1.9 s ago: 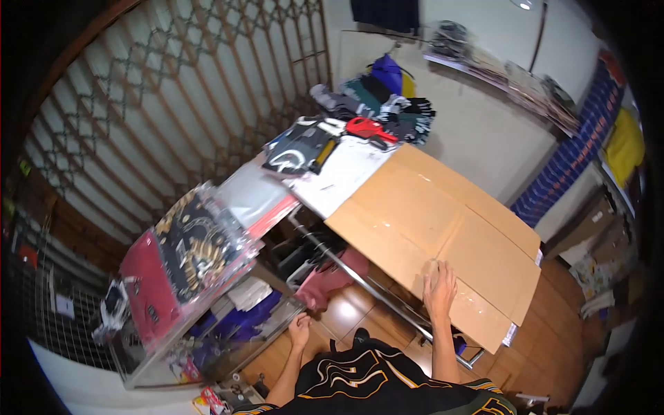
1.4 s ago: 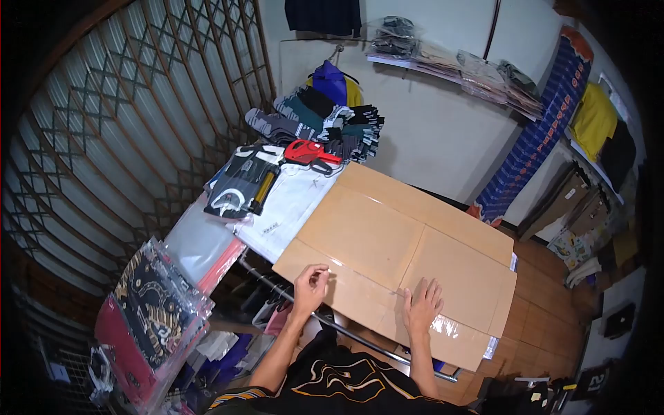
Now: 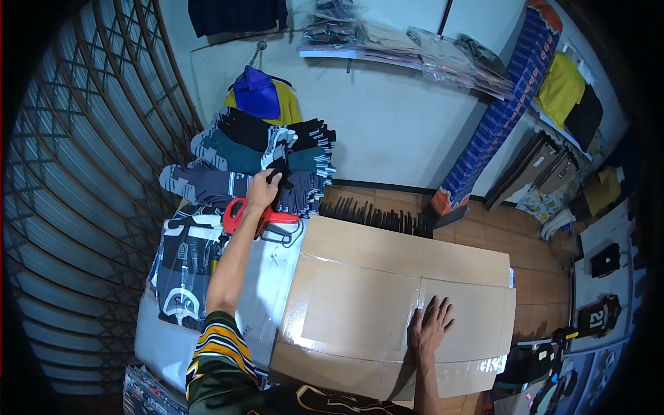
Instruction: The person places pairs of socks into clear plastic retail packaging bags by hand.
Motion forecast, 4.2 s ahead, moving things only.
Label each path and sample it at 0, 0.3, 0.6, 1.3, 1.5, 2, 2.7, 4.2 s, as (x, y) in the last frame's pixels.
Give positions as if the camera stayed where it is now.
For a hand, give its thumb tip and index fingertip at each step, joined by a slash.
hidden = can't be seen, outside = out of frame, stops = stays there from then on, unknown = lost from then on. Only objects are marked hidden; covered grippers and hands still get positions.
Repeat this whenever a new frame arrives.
black, white and grey grip socks: (276, 156) (291, 190) (341, 271) (402, 348) (407, 352) (419, 347) stops
left hand: (279, 174)/(274, 171) (288, 200)/(284, 193) (348, 303)/(341, 293) (372, 324)/(359, 308) (371, 320)/(348, 301) (371, 331)/(354, 321) (377, 332)/(379, 320) (372, 322)/(364, 307)
right hand: (420, 311)/(438, 298) (418, 312)/(437, 299) (417, 317)/(435, 303) (433, 378)/(451, 354) (430, 378)/(442, 358) (453, 350)/(463, 335) (452, 345)/(458, 342) (446, 352)/(454, 339)

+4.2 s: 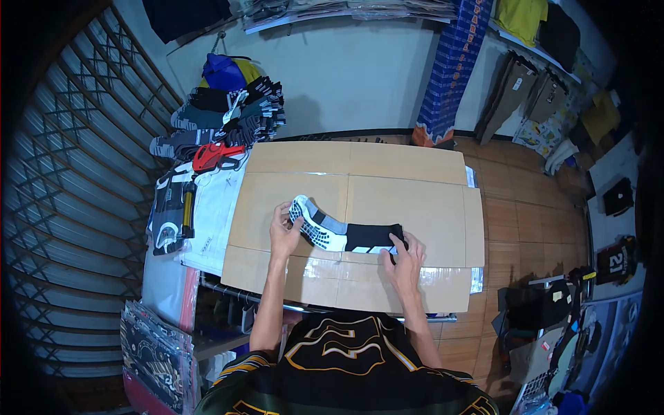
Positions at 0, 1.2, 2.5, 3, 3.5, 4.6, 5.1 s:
black, white and grey grip socks: (344, 237) (354, 236) (370, 240) (371, 242) (365, 243) (359, 251) (359, 251)
left hand: (301, 219)/(291, 204) (334, 219)/(321, 204) (378, 260)/(388, 227) (381, 260)/(380, 225) (368, 271)/(359, 243) (230, 395)/(233, 394) (220, 385)/(224, 384)
right hand: (386, 253)/(393, 236) (400, 238)/(409, 226) (399, 245)/(403, 241) (400, 245)/(402, 241) (402, 244)/(405, 240) (298, 374)/(298, 370) (317, 369)/(317, 365)

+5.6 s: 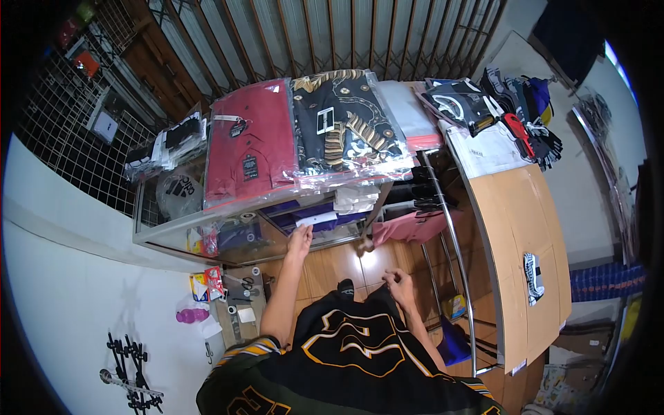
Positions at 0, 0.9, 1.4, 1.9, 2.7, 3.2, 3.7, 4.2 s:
clear plastic bag with white header: (315, 221) (393, 262) (465, 253) (552, 211) (540, 236) stops
left hand: (303, 223)/(304, 223) (351, 243)/(349, 239) (433, 238)/(433, 234) (540, 217)/(542, 212) (522, 266)/(524, 262) (523, 264)/(526, 264) (528, 265)/(531, 262) (527, 263)/(529, 257)
right hand: (386, 274)/(386, 271) (416, 274)/(413, 267) (483, 275)/(482, 270) (531, 284)/(542, 277) (530, 297)/(539, 297) (532, 297)/(540, 297) (533, 300)/(538, 300) (525, 297)/(533, 288)

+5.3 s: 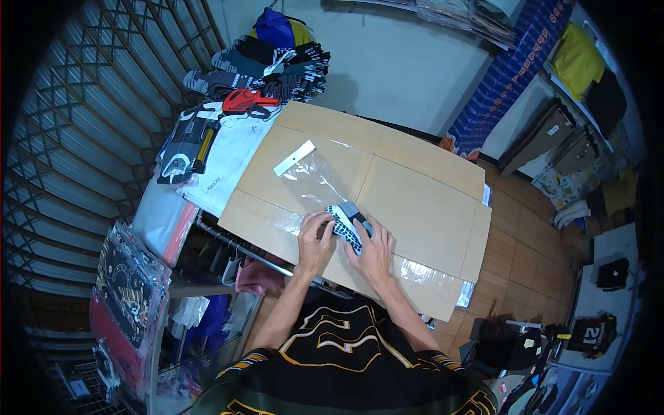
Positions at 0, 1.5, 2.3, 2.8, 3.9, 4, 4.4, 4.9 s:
black, white and grey grip socks: (350, 225) (325, 200) (313, 181) (316, 180) (324, 183) (325, 182) (325, 185) (333, 194)
clear plastic bag with white header: (316, 183) (319, 179) (315, 179) (318, 178) (324, 179) (325, 178) (326, 179) (332, 189)
left hand: (332, 224)/(330, 216) (319, 225)/(317, 220) (316, 220)/(310, 214) (314, 211)/(304, 204) (312, 219)/(313, 220) (312, 215)/(312, 219) (311, 211)/(309, 221) (316, 221)/(319, 221)
right hand: (351, 244)/(358, 223) (335, 239)/(339, 231) (349, 220)/(349, 210) (352, 196)/(357, 188) (356, 206)/(357, 207) (355, 203)/(357, 206) (355, 200)/(357, 205) (361, 210)/(365, 217)

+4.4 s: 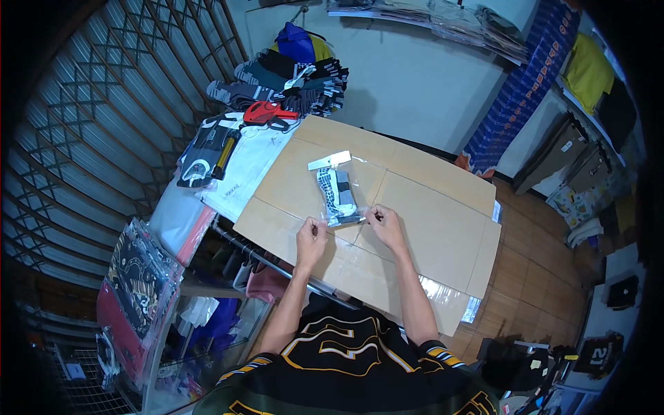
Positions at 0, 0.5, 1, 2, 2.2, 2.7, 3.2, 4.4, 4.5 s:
black, white and grey grip socks: (338, 196) (344, 206) (352, 214) (371, 254) stops
clear plastic bag with white header: (339, 191) (345, 200) (352, 210) (375, 261) stops
left hand: (323, 221)/(321, 230) (327, 231)/(330, 231) (340, 250)/(341, 237) (354, 235)/(351, 233) (350, 234)/(347, 232) (330, 228)/(327, 228) (331, 228)/(328, 228) (334, 228)/(333, 226) (338, 228)/(337, 224)
right hand: (366, 212)/(368, 218) (372, 222)/(375, 230) (368, 239)/(380, 227) (370, 242)/(383, 220) (354, 253)/(361, 231) stops

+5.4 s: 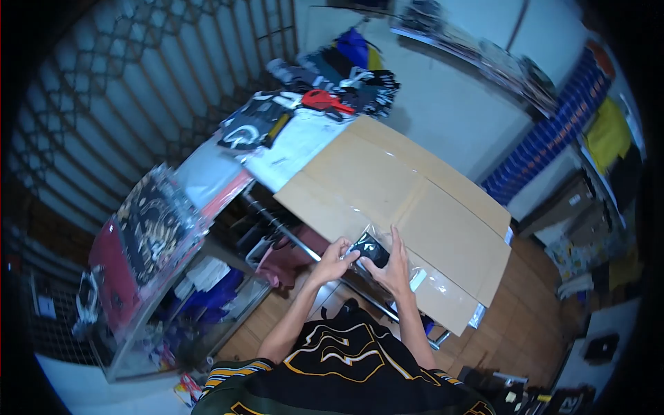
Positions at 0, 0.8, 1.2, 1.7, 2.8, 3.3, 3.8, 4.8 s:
black, white and grey grip socks: (375, 252) (187, 375) (138, 371) (93, 345) (73, 318) (73, 319) (66, 323) (66, 321)
clear plastic bag with white header: (379, 255) (195, 373) (141, 366) (95, 339) (75, 316) (74, 317) (68, 322) (68, 319)
left hand: (357, 253)/(353, 249) (182, 376)/(180, 372) (144, 382)/(144, 381) (104, 364)/(103, 361) (69, 326)/(69, 327) (69, 327)/(68, 327) (68, 333)/(66, 335) (163, 341)/(167, 338)
right hand: (363, 260)/(394, 227) (211, 362)/(208, 350) (155, 345)/(155, 341) (105, 320)/(107, 321) (80, 302)/(78, 288) (80, 304)/(79, 290) (79, 303)/(77, 290) (174, 341)/(182, 339)

